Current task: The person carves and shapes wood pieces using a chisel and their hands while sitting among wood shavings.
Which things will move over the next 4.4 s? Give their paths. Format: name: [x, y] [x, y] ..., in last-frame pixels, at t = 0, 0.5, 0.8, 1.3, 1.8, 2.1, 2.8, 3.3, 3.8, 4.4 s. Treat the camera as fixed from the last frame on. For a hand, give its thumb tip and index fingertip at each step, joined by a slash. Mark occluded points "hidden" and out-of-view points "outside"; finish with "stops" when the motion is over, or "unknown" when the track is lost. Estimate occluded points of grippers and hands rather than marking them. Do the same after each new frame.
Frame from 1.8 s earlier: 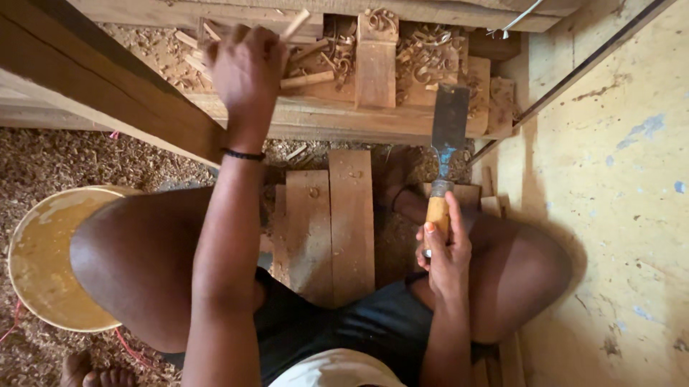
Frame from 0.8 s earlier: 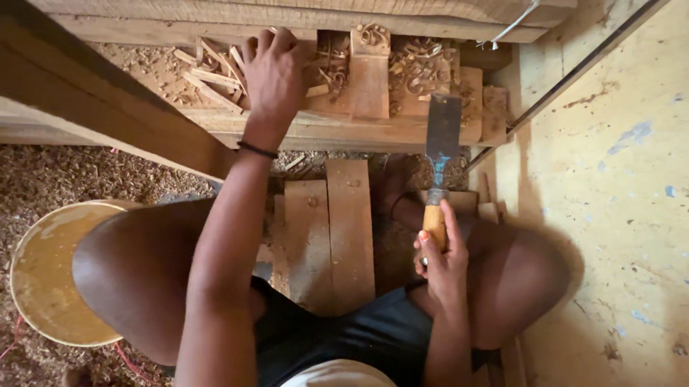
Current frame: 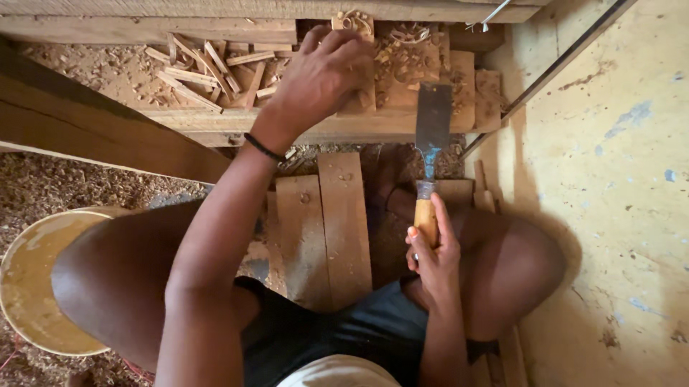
wide chisel with wooden handle: [428, 172] [428, 173] [427, 173] [430, 173] [430, 172] [430, 174] [434, 199] [399, 190] stops
left hand: [355, 91]/[362, 86] [364, 97]/[347, 55] [364, 108]/[351, 68] [364, 93]/[349, 79] [365, 67]/[352, 93] [363, 74]/[350, 89] [452, 195]/[454, 136] [447, 190]/[422, 176] [447, 195]/[420, 179] [446, 198]/[418, 177]
right hand: [411, 231]/[433, 195] [409, 229]/[432, 194] [410, 230]/[432, 195] [411, 233]/[434, 197] [411, 231]/[435, 194] [409, 230]/[434, 194] [447, 253]/[449, 218] [425, 245]/[418, 213] stops

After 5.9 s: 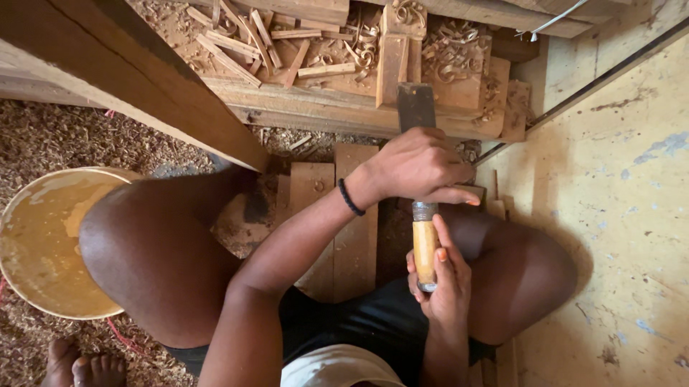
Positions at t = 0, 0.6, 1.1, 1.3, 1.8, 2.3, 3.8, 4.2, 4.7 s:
wide chisel with wooden handle: [422, 189] [422, 189] [408, 187] [402, 186] [429, 182] [419, 167] [435, 184] [420, 173] [408, 161]
left hand: [475, 206]/[448, 178] [474, 207]/[444, 179] [470, 183]/[432, 177] [467, 179]/[437, 172] [488, 152]/[456, 154] [474, 140]/[449, 137] [497, 181]/[464, 171] [479, 164]/[450, 158] [464, 150]/[439, 151]
right hand: [446, 251]/[435, 217] [445, 252]/[435, 218] [424, 248]/[417, 216] [408, 244]/[404, 212] [453, 234]/[439, 201] [433, 220]/[425, 191] [465, 237]/[446, 205] [444, 223]/[427, 195] [417, 209]/[408, 182]

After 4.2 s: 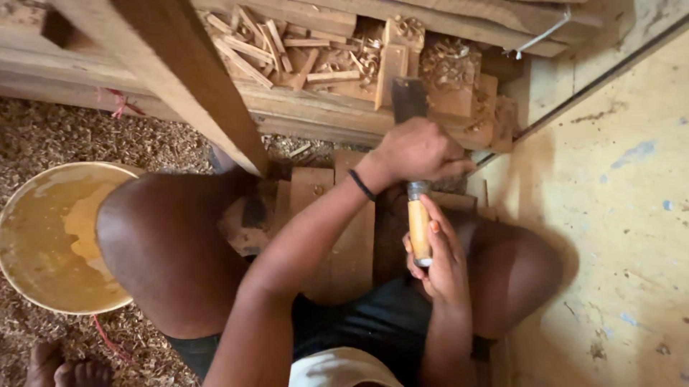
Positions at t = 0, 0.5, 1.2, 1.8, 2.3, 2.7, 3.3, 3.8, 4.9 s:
wide chisel with wooden handle: [416, 175] [404, 165] [448, 170] [437, 170] [438, 171] [442, 173] [439, 203] [432, 199] [427, 192]
left hand: [470, 167]/[444, 162] [456, 155]/[433, 157] [421, 115]/[417, 106] [400, 109]/[396, 78] [398, 103]/[388, 81] [392, 95]/[376, 62] [480, 213]/[485, 167] [476, 198]/[449, 185] [475, 177]/[445, 176]
right hand: [438, 222]/[422, 198] [413, 209]/[404, 185] [450, 215]/[445, 191] [420, 218]/[445, 193] [428, 221]/[435, 197] [433, 223]/[453, 195] [465, 260]/[457, 226] [458, 257]/[450, 222] [450, 248]/[445, 216]

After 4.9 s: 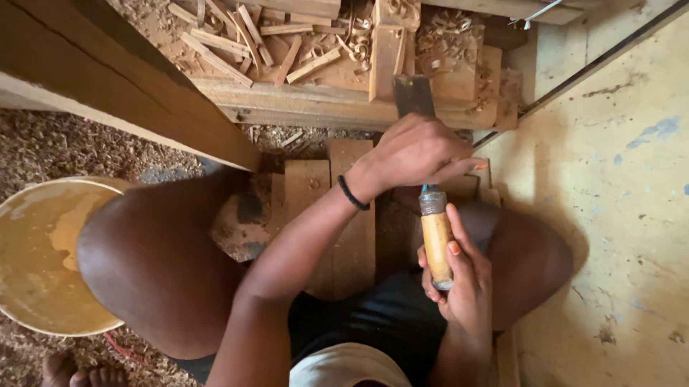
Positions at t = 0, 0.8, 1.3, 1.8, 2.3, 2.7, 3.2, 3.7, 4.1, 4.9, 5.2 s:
wide chisel with wooden handle: [428, 184] [425, 137] [434, 185] [422, 171] [415, 150] [417, 137] [468, 172] [444, 165] [432, 159] [435, 174] [436, 174]
left hand: [481, 167]/[447, 166] [477, 130]/[456, 125] [490, 187]/[460, 172] [480, 161]/[449, 154] [467, 134]/[446, 130] [470, 126]/[457, 112] [398, 81]/[384, 50] [445, 131]/[447, 61] [301, 231]/[290, 183] [366, 107]/[356, 97] [391, 95]/[384, 63]
right hand: [455, 243]/[449, 206] [446, 194]/[443, 160] [459, 241]/[452, 204] [442, 225]/[438, 191] [424, 202]/[427, 170] [440, 185]/[433, 151] [480, 224]/[484, 194] [440, 214]/[453, 187] [418, 208]/[437, 178] [419, 223]/[447, 191] [423, 223]/[444, 196]

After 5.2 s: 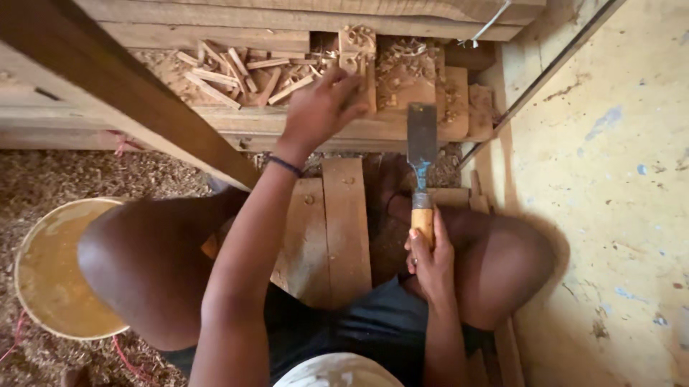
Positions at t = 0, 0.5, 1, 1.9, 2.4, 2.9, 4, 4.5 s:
wide chisel with wooden handle: [421, 185] [427, 186] [441, 192] [406, 186] [407, 192] [404, 186] [392, 187] [395, 146]
small wooden peg: [363, 75] [361, 79] [355, 75] [337, 63] stops
left hand: [365, 113]/[357, 86] [361, 99]/[351, 84] [406, 108]/[369, 49] [446, 172]/[426, 169] [446, 181]/[423, 176] [443, 173]/[420, 171] [431, 162]/[406, 162] [447, 131]/[420, 133]
right hand: [412, 232]/[431, 205] [423, 234]/[438, 208] [457, 247]/[460, 217] [435, 234]/[429, 207] [433, 242]/[430, 215] [431, 236]/[426, 210] [405, 241]/[409, 210] [409, 191]/[414, 167]

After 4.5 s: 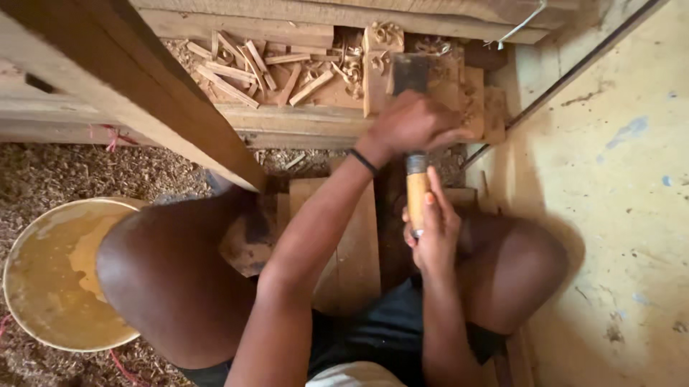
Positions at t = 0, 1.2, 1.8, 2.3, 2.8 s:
wide chisel with wooden handle: [415, 147] [411, 170] [435, 163] [417, 156] [431, 159]
left hand: [469, 134]/[439, 134] [469, 141]/[440, 146] [499, 147]/[465, 143] [473, 131]/[446, 131] [436, 120]/[425, 114]
right hand: [431, 194]/[432, 169] [429, 220]/[428, 191] [461, 214]/[453, 183] [433, 204]/[432, 176] [436, 205]/[443, 179]

